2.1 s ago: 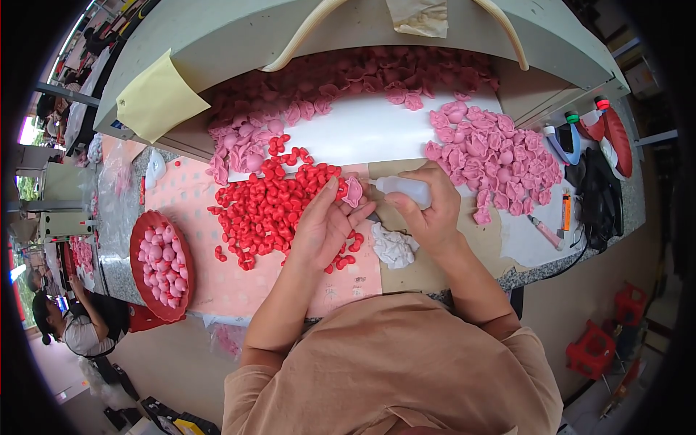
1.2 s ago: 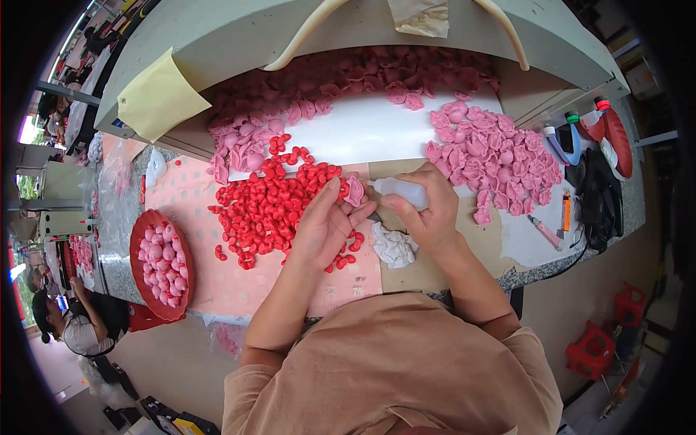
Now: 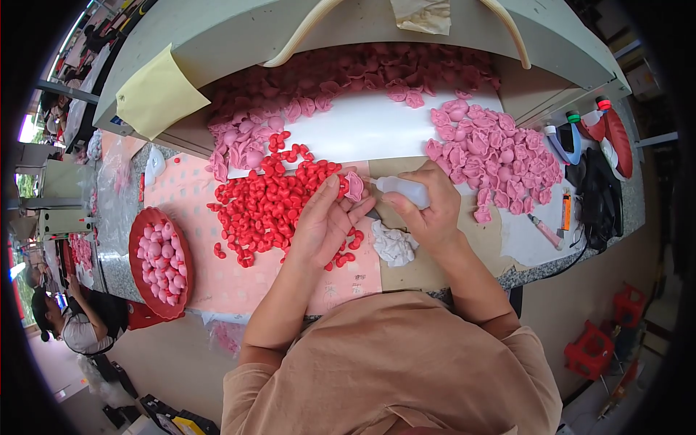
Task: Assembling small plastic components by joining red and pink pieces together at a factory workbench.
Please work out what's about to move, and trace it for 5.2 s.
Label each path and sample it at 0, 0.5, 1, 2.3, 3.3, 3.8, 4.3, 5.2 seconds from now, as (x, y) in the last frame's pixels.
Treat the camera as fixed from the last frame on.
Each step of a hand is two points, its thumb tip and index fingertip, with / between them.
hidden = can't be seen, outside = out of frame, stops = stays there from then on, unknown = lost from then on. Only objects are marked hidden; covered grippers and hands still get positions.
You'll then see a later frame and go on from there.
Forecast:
pink toy half-shell with red feet: (351, 186) (350, 183) (348, 176) (344, 173) (349, 169) stops
left hand: (331, 178)/(351, 170) (329, 179)/(346, 166) (328, 179)/(341, 161) (326, 180)/(332, 155) (339, 184)/(340, 154) (340, 185)/(343, 154) (339, 184)/(340, 155) (337, 183)/(346, 157)

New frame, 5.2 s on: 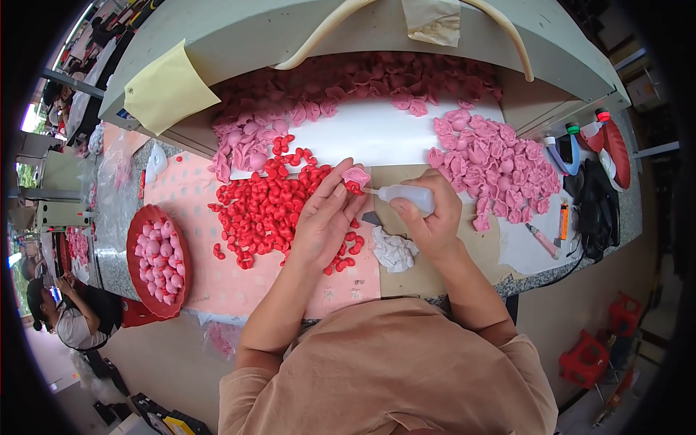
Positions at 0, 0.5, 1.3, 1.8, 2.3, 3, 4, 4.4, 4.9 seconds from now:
translucent glue bottle: (409, 198) (476, 161) (436, 165) (434, 209) (411, 202) (426, 193) (413, 200) stops
pink toy half-shell with red feet: (356, 178) (346, 181) (334, 173) (329, 172) (330, 173) (344, 180) (367, 199) (369, 201) (374, 200)
rounded pink toy half-shell: hidden hidden (418, 160) (399, 192) (393, 195) (393, 181) (374, 194) (376, 197) (383, 199)
left hand: (341, 188)/(349, 163) (328, 186)/(344, 165) (309, 177)/(333, 162) (305, 175)/(329, 158) (303, 175)/(332, 158) (321, 180)/(341, 168) (352, 197)/(364, 181) (356, 200)/(361, 196) (375, 222)/(367, 193)
right hand: (392, 203)/(409, 188) (469, 164)/(474, 165) (422, 171)/(425, 153) (416, 206)/(414, 186) (404, 209)/(393, 183) (398, 198)/(393, 172) (379, 209)/(376, 180) (374, 210)/(373, 189) (383, 213)/(375, 189)

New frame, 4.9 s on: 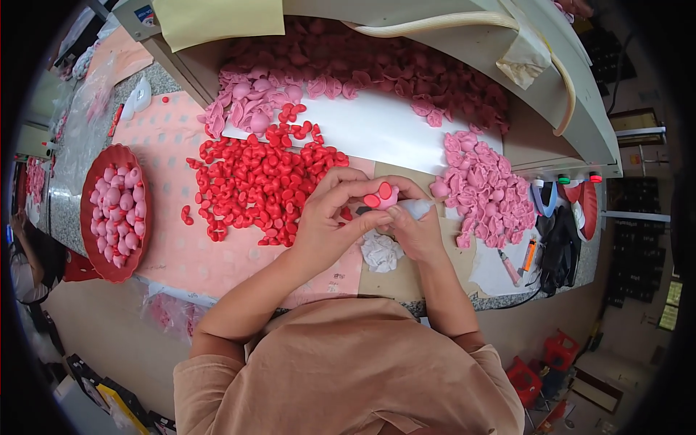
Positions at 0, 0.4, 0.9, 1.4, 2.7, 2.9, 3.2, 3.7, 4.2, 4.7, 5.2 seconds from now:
pink toy half-shell with red feet: (380, 196) (386, 200) (392, 202) (396, 200) (363, 203) (365, 202) (367, 201) (365, 199) stops
rounded pink toy half-shell: (389, 197) (396, 201) (402, 202) (405, 202) (370, 195) stops
left hand: (375, 217)/(376, 187) (383, 226)/(384, 189) (381, 223)/(385, 188) (380, 213)/(384, 192) (357, 205)/(358, 192) (357, 204)/(358, 190) (357, 203)/(359, 189) (353, 203)/(356, 190) (351, 202)/(354, 189) stops
right hand: (386, 210)/(379, 184) (391, 213)/(388, 182) (401, 213)/(391, 189) (405, 212)/(392, 189) (376, 209)/(369, 192) (376, 208)/(369, 190) (379, 207)/(374, 190) (379, 209)/(377, 192) (379, 208)/(377, 191) stops

